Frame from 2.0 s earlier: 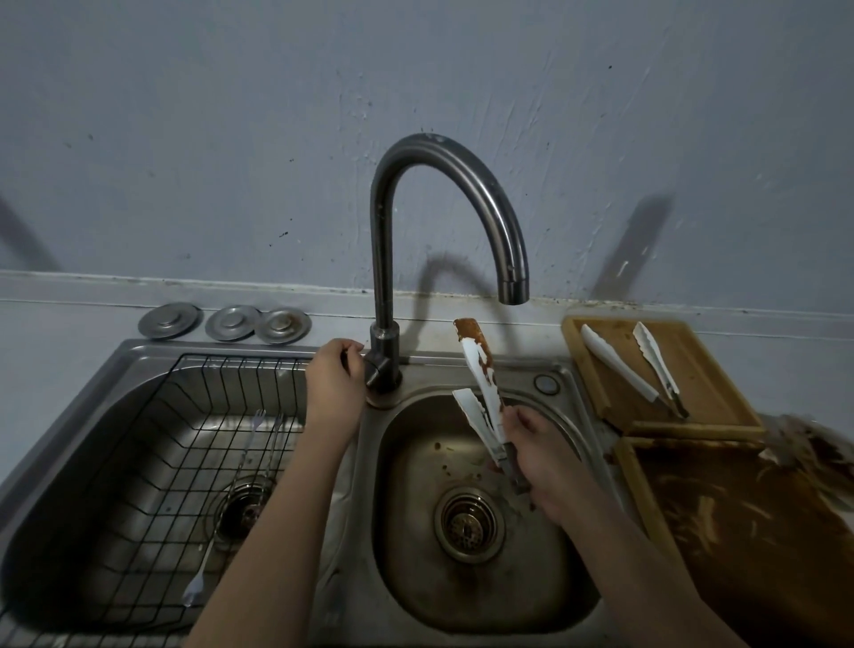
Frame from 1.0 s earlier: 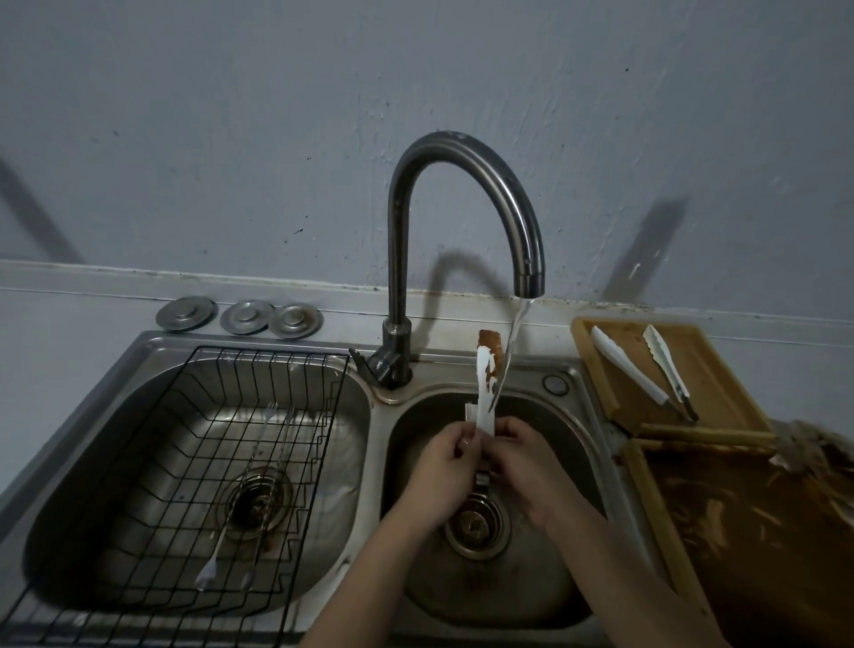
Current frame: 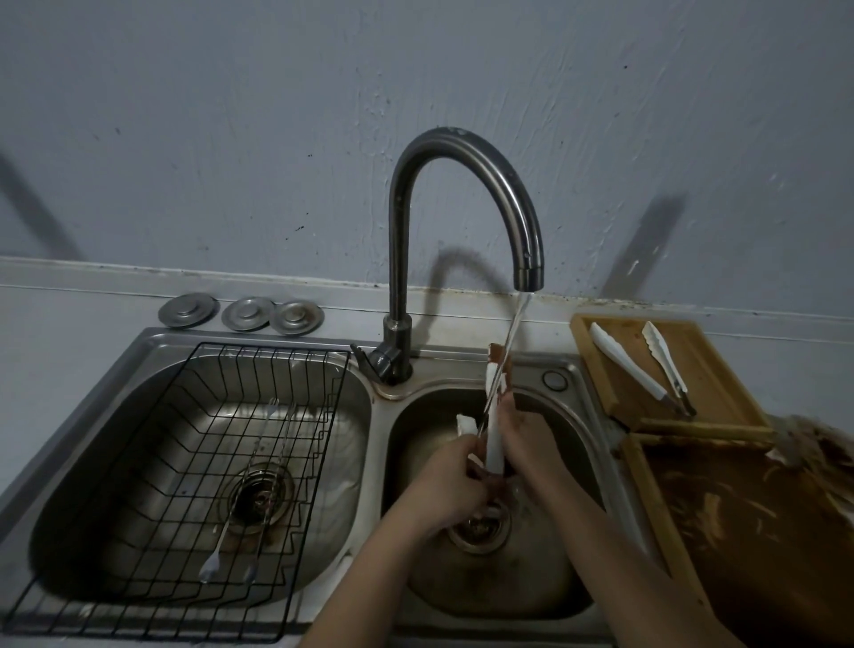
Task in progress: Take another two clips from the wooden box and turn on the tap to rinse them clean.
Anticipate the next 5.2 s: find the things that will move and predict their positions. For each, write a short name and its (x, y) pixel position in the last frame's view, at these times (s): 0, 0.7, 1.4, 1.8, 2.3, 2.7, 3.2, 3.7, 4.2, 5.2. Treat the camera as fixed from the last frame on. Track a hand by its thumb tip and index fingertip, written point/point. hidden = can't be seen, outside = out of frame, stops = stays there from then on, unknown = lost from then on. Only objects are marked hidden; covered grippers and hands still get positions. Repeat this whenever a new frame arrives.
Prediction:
white plastic tongs: (491, 434) (486, 433) (502, 442) (511, 447) (508, 445) (525, 443) (542, 440) (538, 437) (539, 432) (533, 436)
left hand: (505, 475)/(505, 450) (493, 452)/(500, 416) (437, 447)/(420, 406) (447, 444)/(443, 421) (451, 417)/(458, 416) (460, 410)/(466, 399) (471, 426)/(474, 409) (487, 427)/(460, 389) (484, 412)/(489, 396) (473, 412)/(482, 407)
right hand: (500, 391)/(480, 423) (495, 429)/(491, 459) (515, 432)/(525, 469) (524, 447)/(534, 485) (517, 456)/(534, 452) (543, 452)/(539, 471) (556, 454)/(572, 441) (543, 451)/(560, 441) (564, 445)/(575, 440) (555, 454)/(563, 455)

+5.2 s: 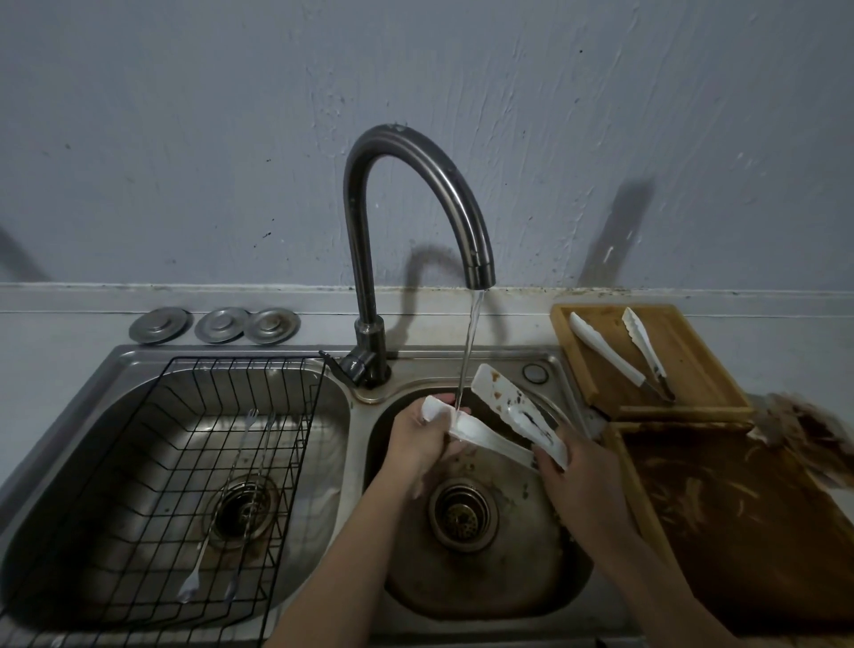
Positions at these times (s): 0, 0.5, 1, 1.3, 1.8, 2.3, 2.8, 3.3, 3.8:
white plastic tongs: (508, 433) (499, 442) (450, 427) (457, 434) (489, 437) (489, 453) (488, 441) (511, 420) (496, 411)
left hand: (448, 412)/(457, 406) (459, 444)/(440, 410) (452, 431)/(464, 428) (451, 420)/(474, 433) (456, 414)/(477, 439) (457, 419)/(445, 407) (433, 418)/(435, 420) (432, 390)/(435, 369) (438, 374)/(423, 369)
right hand: (530, 450)/(538, 451) (510, 459)/(521, 462) (458, 408)/(472, 434) (470, 418)/(486, 451) (506, 431)/(522, 463) (502, 442)/(517, 470) (488, 444)/(502, 446) (531, 424)/(528, 448) (533, 445)/(523, 429)

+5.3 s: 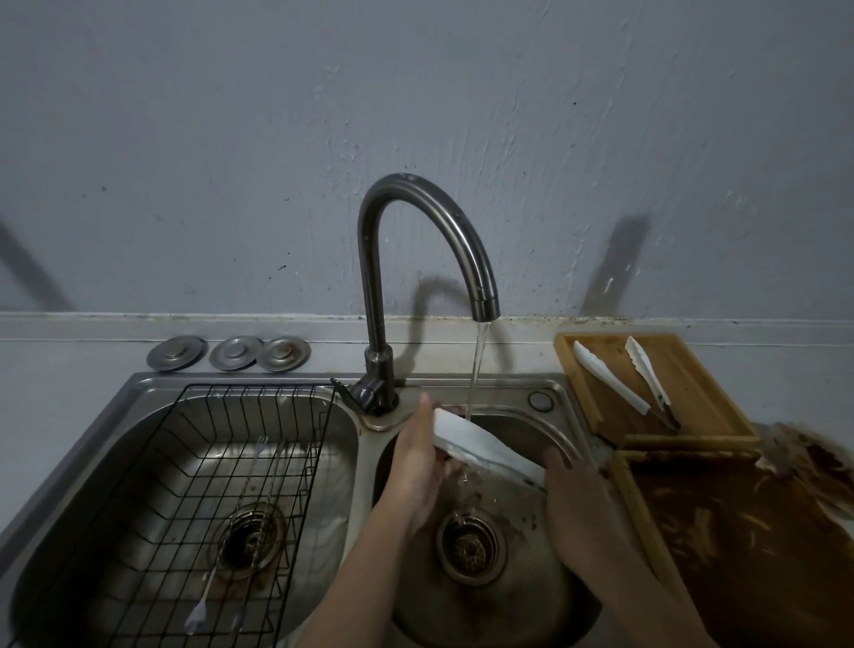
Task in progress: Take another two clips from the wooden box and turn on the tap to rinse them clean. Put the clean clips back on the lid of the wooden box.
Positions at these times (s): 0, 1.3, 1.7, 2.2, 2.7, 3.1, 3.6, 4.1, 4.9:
white plastic tongs: (499, 456) (444, 447) (448, 454) (456, 456) (451, 452) (454, 432) (446, 408) (474, 443) (524, 483)
metal tap lever: (344, 393) (344, 393) (344, 393) (344, 393) (344, 393) (344, 393) (348, 387) (358, 378) (361, 386)
left hand: (429, 398)/(458, 415) (397, 409)/(412, 411) (387, 427)/(405, 424) (446, 464)/(466, 454) (425, 424)/(411, 433) (357, 424)/(349, 420) (361, 407)/(344, 388) (377, 403)/(360, 379) (395, 420)/(356, 392)
right hand: (544, 493)/(539, 458) (455, 439)/(460, 441) (473, 456)/(474, 438) (437, 385)/(438, 408) (467, 440)/(474, 435) (462, 422)/(464, 477) (457, 390)/(440, 439) (475, 442)/(492, 469) (514, 486)/(543, 499)

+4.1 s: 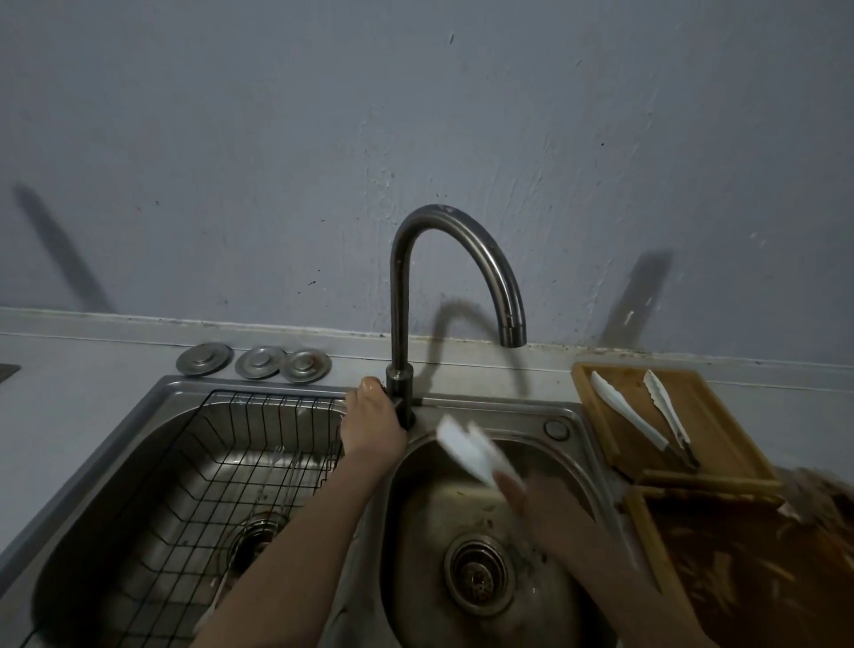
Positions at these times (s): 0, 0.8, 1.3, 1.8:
white plastic tongs: (491, 466) (539, 512) (678, 410) (669, 409)
left hand: (396, 420)/(381, 395) (413, 438)/(376, 408) (610, 441)/(616, 437) (598, 447)/(616, 430)
right hand: (493, 466)/(508, 494) (530, 513)/(558, 529) (671, 423)/(704, 413) (660, 414)/(695, 413)

